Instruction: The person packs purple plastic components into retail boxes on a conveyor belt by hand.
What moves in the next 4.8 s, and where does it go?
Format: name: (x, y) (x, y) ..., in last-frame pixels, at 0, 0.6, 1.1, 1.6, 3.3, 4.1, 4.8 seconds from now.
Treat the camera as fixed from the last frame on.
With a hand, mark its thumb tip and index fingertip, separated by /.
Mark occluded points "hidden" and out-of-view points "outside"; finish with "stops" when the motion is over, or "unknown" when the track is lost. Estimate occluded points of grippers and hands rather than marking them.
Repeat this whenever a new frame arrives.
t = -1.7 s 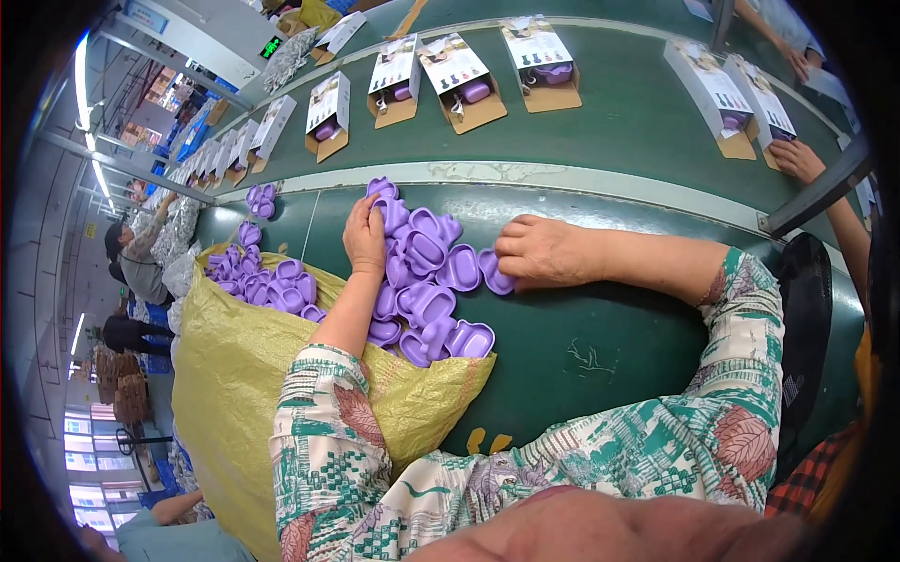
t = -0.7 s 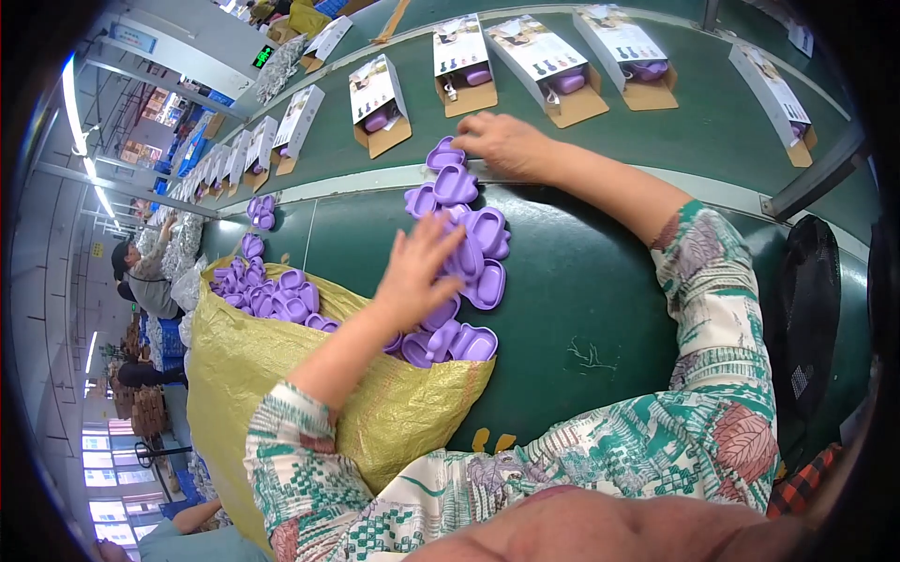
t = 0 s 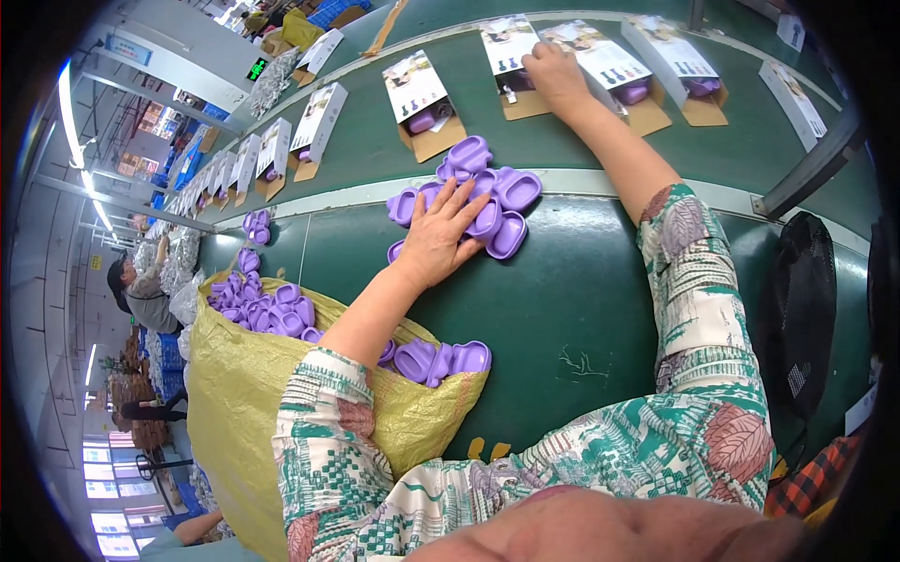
purple plastic component: (468, 155) (525, 142) (543, 109) hidden hidden hidden hidden
purple plastic component: (453, 171) (502, 156) (502, 156) (562, 157) hidden hidden hidden
purple plastic component: (516, 188) (522, 197) (522, 197) (522, 197) (522, 197) (417, 162) hidden
purple plastic component: (481, 187) (482, 195) (482, 195) (482, 195) (474, 118) hidden hidden
purple plastic component: (482, 218) (461, 248) stops
purple plastic component: (506, 235) (479, 276) stops
left hand: (480, 246)/(486, 199) (421, 257)/(409, 223) (422, 249)/(415, 223) stops
right hand: (528, 75)/(522, 71) (545, 148)/(532, 140) (556, 100)/(554, 92) (567, 160)/(566, 156) (476, 113)/(472, 107) (429, 169)/(428, 163) (399, 215)/(387, 215)

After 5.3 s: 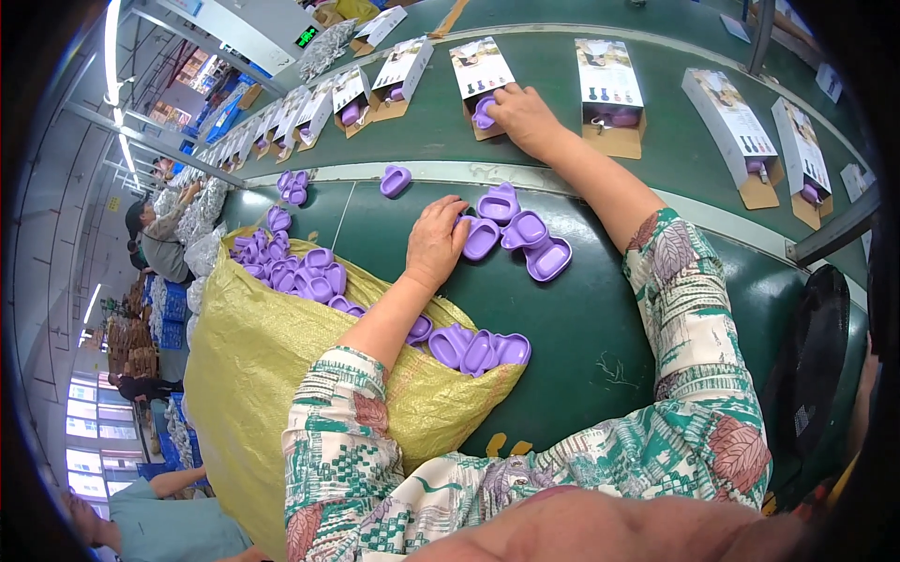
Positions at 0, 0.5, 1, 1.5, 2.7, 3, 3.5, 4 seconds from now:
purple plastic component: (485, 112) (549, 105) hidden hidden hidden hidden hidden hidden
purple plastic component: (395, 180) (395, 180) (395, 180) (395, 180) (425, 181) (421, 186) (419, 184) (468, 133)
purple plastic component: (498, 204) (501, 195) (486, 188) (459, 190) (642, 98) stops
purple plastic component: hidden hidden (287, 219) (321, 164) (448, 125) (465, 126) (627, 108) hidden
left hand: (467, 224)/(464, 206) (453, 205)/(451, 191) (284, 201)/(268, 212) (330, 170)/(311, 164) (431, 192)/(414, 170) (429, 196)/(409, 174) (429, 198)/(415, 196) (470, 151)/(457, 147)
right hand: (497, 121)/(493, 118) (519, 179)/(504, 175) (521, 206)/(515, 194) (509, 211)/(501, 198) (528, 141)/(518, 136) (481, 135)/(471, 128) (634, 125)/(633, 119) (653, 115)/(649, 110)

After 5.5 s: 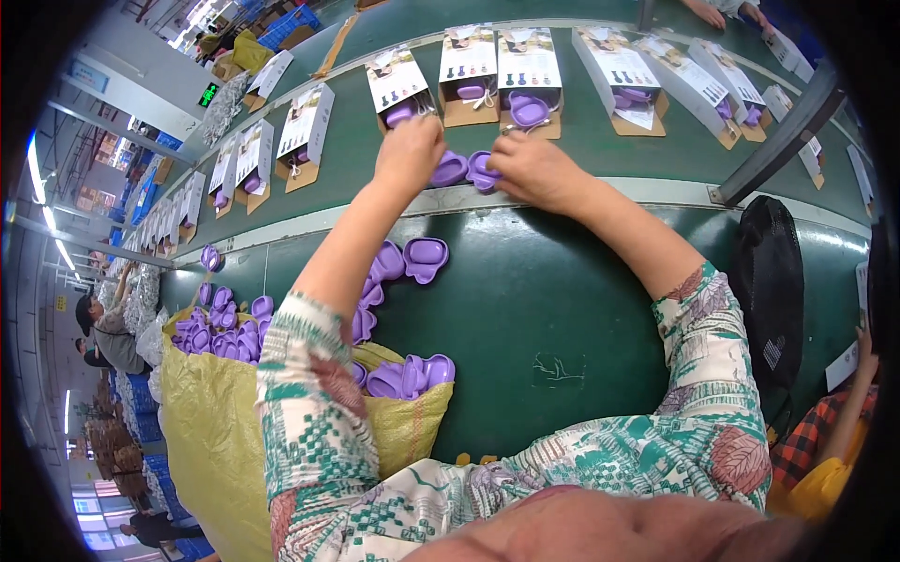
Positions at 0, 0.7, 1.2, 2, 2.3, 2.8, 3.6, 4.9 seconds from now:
purple plastic component: (425, 259) (425, 259) (425, 259) (371, 230) (372, 224) (376, 227) (509, 123) hidden
purple plastic component: (482, 170) (519, 88) hidden hidden hidden hidden hidden hidden
purple plastic component: (447, 169) (473, 114) (502, 104) hidden hidden hidden hidden hidden
purple plastic component: (388, 260) (388, 260) (388, 260) (447, 151) (490, 113) (549, 109) (549, 109) hidden
purple plastic component: hidden hidden hidden (335, 250) (332, 247) (343, 209) (408, 118) hidden
purple plastic component: hidden hidden hidden hidden hidden (351, 308) hidden (383, 167)
left hand: (446, 147)/(437, 137) (465, 126)/(462, 126) (417, 176)/(411, 173) (384, 269)/(376, 255) (379, 261)/(369, 252) (348, 230)/(341, 226) (402, 118)/(393, 110) (294, 203)/(292, 202)
right hand: (505, 179)/(499, 167) (528, 89)/(528, 87) (449, 212)/(444, 203) (473, 156)/(459, 148) (503, 111)/(505, 101) (392, 236)/(390, 229) (520, 108)/(519, 99) (398, 168)/(393, 165)

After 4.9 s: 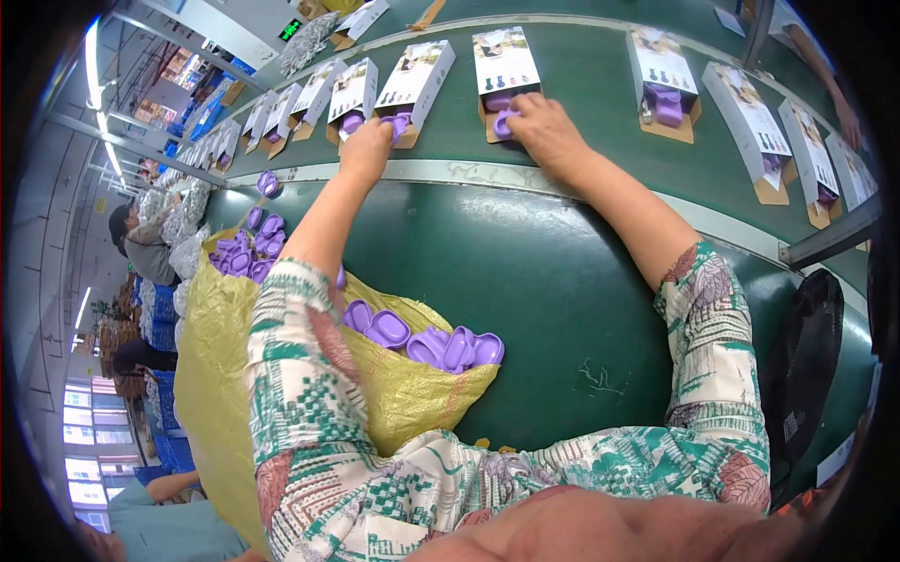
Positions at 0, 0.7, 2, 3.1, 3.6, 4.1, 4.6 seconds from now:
purple plastic component: (505, 124) (594, 105) hidden hidden hidden hidden hidden
purple plastic component: (397, 126) (464, 103) hidden hidden hidden hidden hidden
purple plastic component: hidden (425, 348) (504, 145) (607, 130) (607, 130) hidden hidden
purple plastic component: hidden hidden (452, 211) (412, 110) (445, 109) hidden hidden
purple plastic component: hidden hidden (507, 226) (481, 198) (513, 97) (574, 102) (574, 102)
purple plastic component: hidden hidden (470, 297) (470, 297) (470, 297) (458, 299) (465, 275)
purple plastic component: hidden hidden (371, 231) hidden (368, 233) (374, 233) (418, 137)
left hand: (387, 138)/(385, 137) (421, 192)/(411, 176) (441, 254)/(444, 237) (398, 105)/(393, 105) (366, 227)/(360, 220) (387, 263)/(376, 247) (417, 143)/(412, 143)
right hand: (518, 130)/(512, 125) (467, 392)/(436, 371) (517, 160)/(514, 154) (505, 219)/(501, 212) (534, 105)/(530, 98) (503, 324)/(491, 307) (497, 296)/(493, 282)

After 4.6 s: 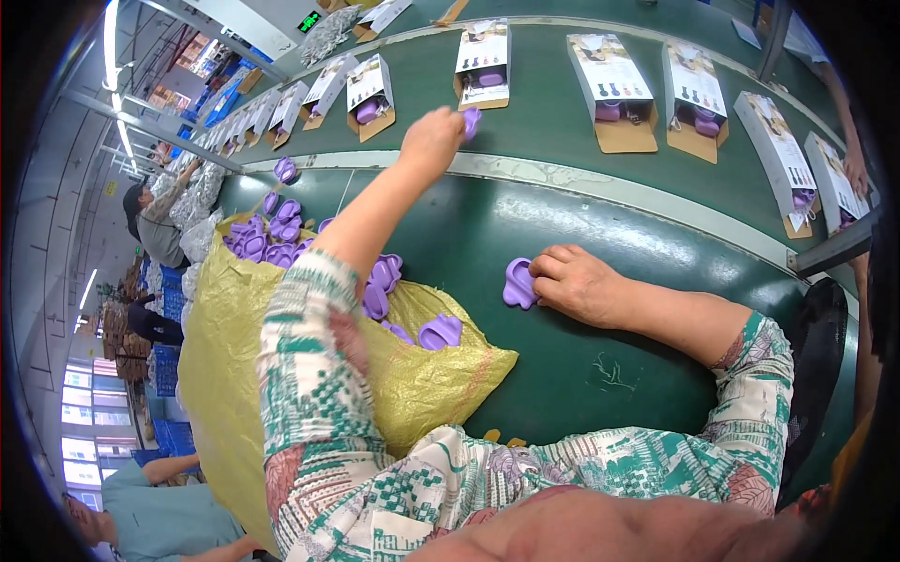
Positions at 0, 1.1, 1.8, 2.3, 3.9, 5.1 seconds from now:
purple plastic component: (520, 282) (517, 281) (528, 260) (565, 108) hidden hidden
purple plastic component: hidden hidden (484, 245) (530, 186) (529, 165) hidden
purple plastic component: hidden hidden (411, 203) (477, 170) (477, 170) (510, 152)
purple plastic component: hidden hidden (488, 277) (540, 252) stops
left hand: (462, 131)/(457, 131) (286, 252)/(271, 255) (441, 240)/(425, 219) (483, 215)/(475, 196) (363, 216)/(349, 203) (473, 238)/(470, 216)
right hand: (546, 305)/(545, 290) (546, 296)/(541, 287) (548, 279)/(547, 264) (579, 112)/(584, 108) (549, 187)/(552, 176) (527, 171)/(524, 164)

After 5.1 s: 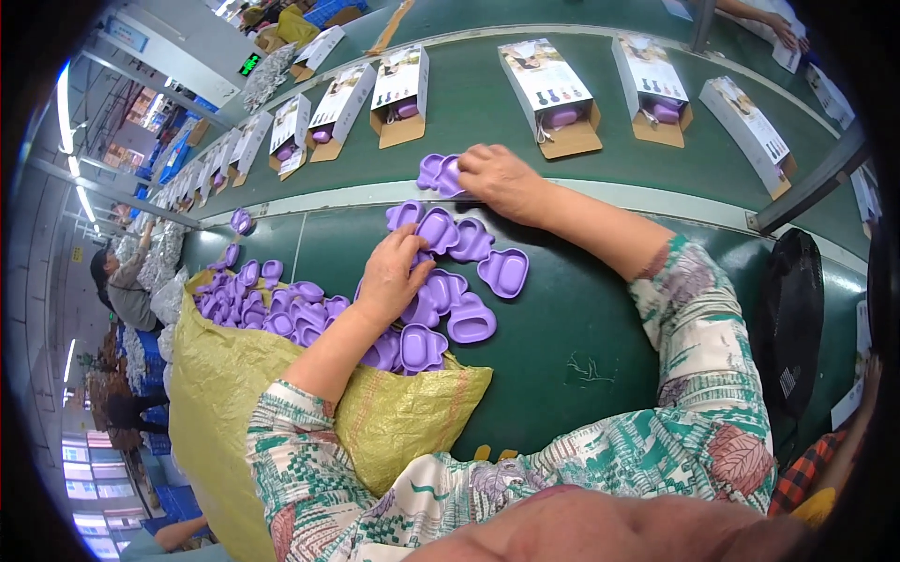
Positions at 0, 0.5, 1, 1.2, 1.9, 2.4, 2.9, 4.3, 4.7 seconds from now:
purple plastic component: (451, 176) (620, 125) (674, 131) (674, 131) hidden hidden hidden hidden hidden
purple plastic component: (430, 171) (430, 171) (468, 156) (487, 159) (551, 127) (602, 104) (602, 104) hidden hidden
purple plastic component: (503, 271) (503, 271) (503, 271) (503, 271) (503, 271) (458, 142) hidden hidden hidden
purple plastic component: (436, 229) (431, 205) (431, 205) (431, 205) (431, 205) (431, 205) (379, 189) hidden hidden
purple plastic component: (470, 240) (470, 240) (470, 240) (446, 219) (417, 207) (417, 207) (417, 207) (410, 177) hidden
left hand: (430, 265)/(423, 244) (458, 294)/(463, 250) (466, 323)/(480, 279) (454, 297)/(466, 257) (419, 268)/(418, 228) (411, 270)/(408, 231) (412, 269)/(409, 235) (401, 264)/(397, 232) (413, 257)/(411, 223)
right hand: (473, 190)/(469, 185) (630, 112)/(628, 106) (488, 165)/(482, 160) (494, 161)/(495, 147) (529, 107)/(529, 99) (482, 153)/(483, 145) (414, 182)/(409, 179) (422, 188)/(419, 178) (489, 73)/(489, 67)

